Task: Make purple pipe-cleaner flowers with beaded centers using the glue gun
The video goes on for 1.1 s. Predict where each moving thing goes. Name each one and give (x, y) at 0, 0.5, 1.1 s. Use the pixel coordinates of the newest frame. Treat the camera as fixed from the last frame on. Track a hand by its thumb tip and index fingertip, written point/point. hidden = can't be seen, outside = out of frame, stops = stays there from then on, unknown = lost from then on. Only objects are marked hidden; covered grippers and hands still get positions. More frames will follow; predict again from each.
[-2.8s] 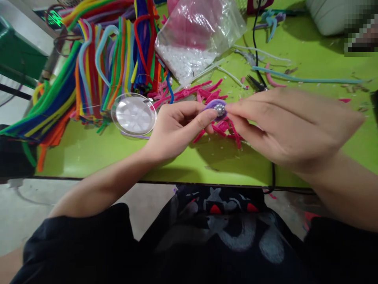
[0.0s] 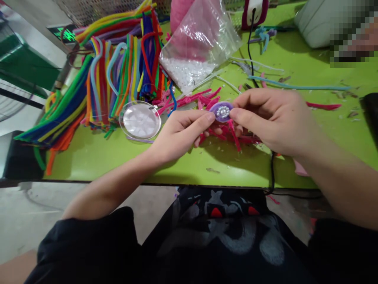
purple pipe-cleaner flower with beaded center: (223, 112) (224, 130) (222, 131)
left hand: (230, 119)/(220, 136) (218, 133)/(226, 119) (219, 135)/(224, 135)
right hand: (226, 115)/(230, 121) (223, 125)/(232, 135) (216, 132)/(223, 143)

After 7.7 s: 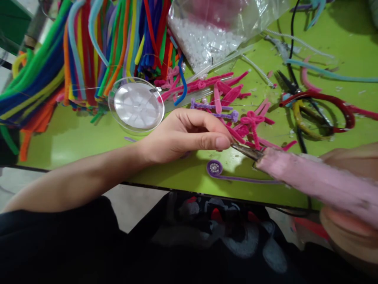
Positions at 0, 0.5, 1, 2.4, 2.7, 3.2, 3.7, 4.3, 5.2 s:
purple pipe-cleaner flower with beaded center: (214, 168) (214, 168) (226, 171) (260, 188) (257, 190) (257, 190) (259, 192) (275, 192) (272, 191)
left hand: (238, 146)/(225, 147) (256, 146)/(235, 140) (222, 176)/(223, 177) (232, 181)/(245, 186) (229, 185)/(249, 190) (232, 193)/(253, 196) unknown

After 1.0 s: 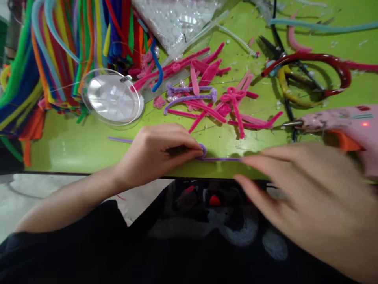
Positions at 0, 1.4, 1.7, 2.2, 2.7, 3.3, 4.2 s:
purple pipe-cleaner flower with beaded center: (202, 151) (214, 156) (212, 158) (213, 159) (215, 160) (223, 156) (223, 156)
left hand: (203, 157)/(204, 159) (202, 158)/(209, 159) (201, 162)/(212, 162) (204, 169)/(216, 168) unknown
right hand: (245, 175)/(248, 160) (221, 164)/(221, 176) (223, 169)/(223, 177) (221, 166)/(226, 175) (226, 164)/(225, 177) (224, 152)/(223, 149) (232, 142)/(222, 148)

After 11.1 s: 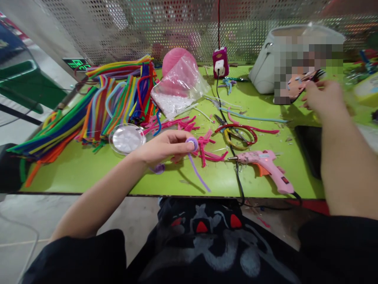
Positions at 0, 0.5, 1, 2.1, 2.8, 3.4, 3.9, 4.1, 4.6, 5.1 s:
purple pipe-cleaner flower with beaded center: (193, 144) (193, 161) (193, 152) (187, 150) (193, 145) (215, 144) (211, 141) (212, 147) (211, 148) (200, 150)
left hand: (199, 148)/(192, 152) (199, 166)/(191, 169) (197, 156)/(193, 159) (184, 157)/(189, 144) (196, 149)/(192, 143) (219, 145)/(209, 148) (221, 153)/(206, 151) (220, 158)/(208, 154) (215, 144)/(207, 152) (204, 151)/(197, 151)

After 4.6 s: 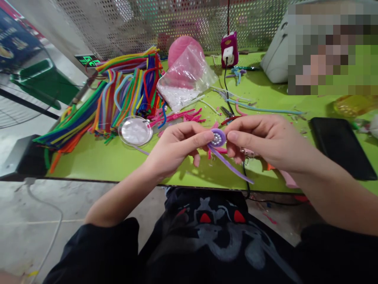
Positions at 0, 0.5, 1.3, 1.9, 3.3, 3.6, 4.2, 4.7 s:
purple pipe-cleaner flower with beaded center: (217, 138) (206, 142) (198, 165) (183, 157) (204, 161) stops
pink hot glue gun: (287, 177) (287, 177) (273, 153) (276, 157) stops
left hand: (221, 133)/(213, 142) (209, 142)/(203, 143) (190, 170)/(195, 170) (186, 149)/(187, 150) (195, 150)/(196, 148) (194, 146)/(194, 148) (209, 124)/(206, 128) (212, 114)/(212, 115)
right hand: (217, 137)/(221, 145) (229, 170)/(226, 171) (265, 161)/(294, 160) (297, 148)/(304, 151) unknown

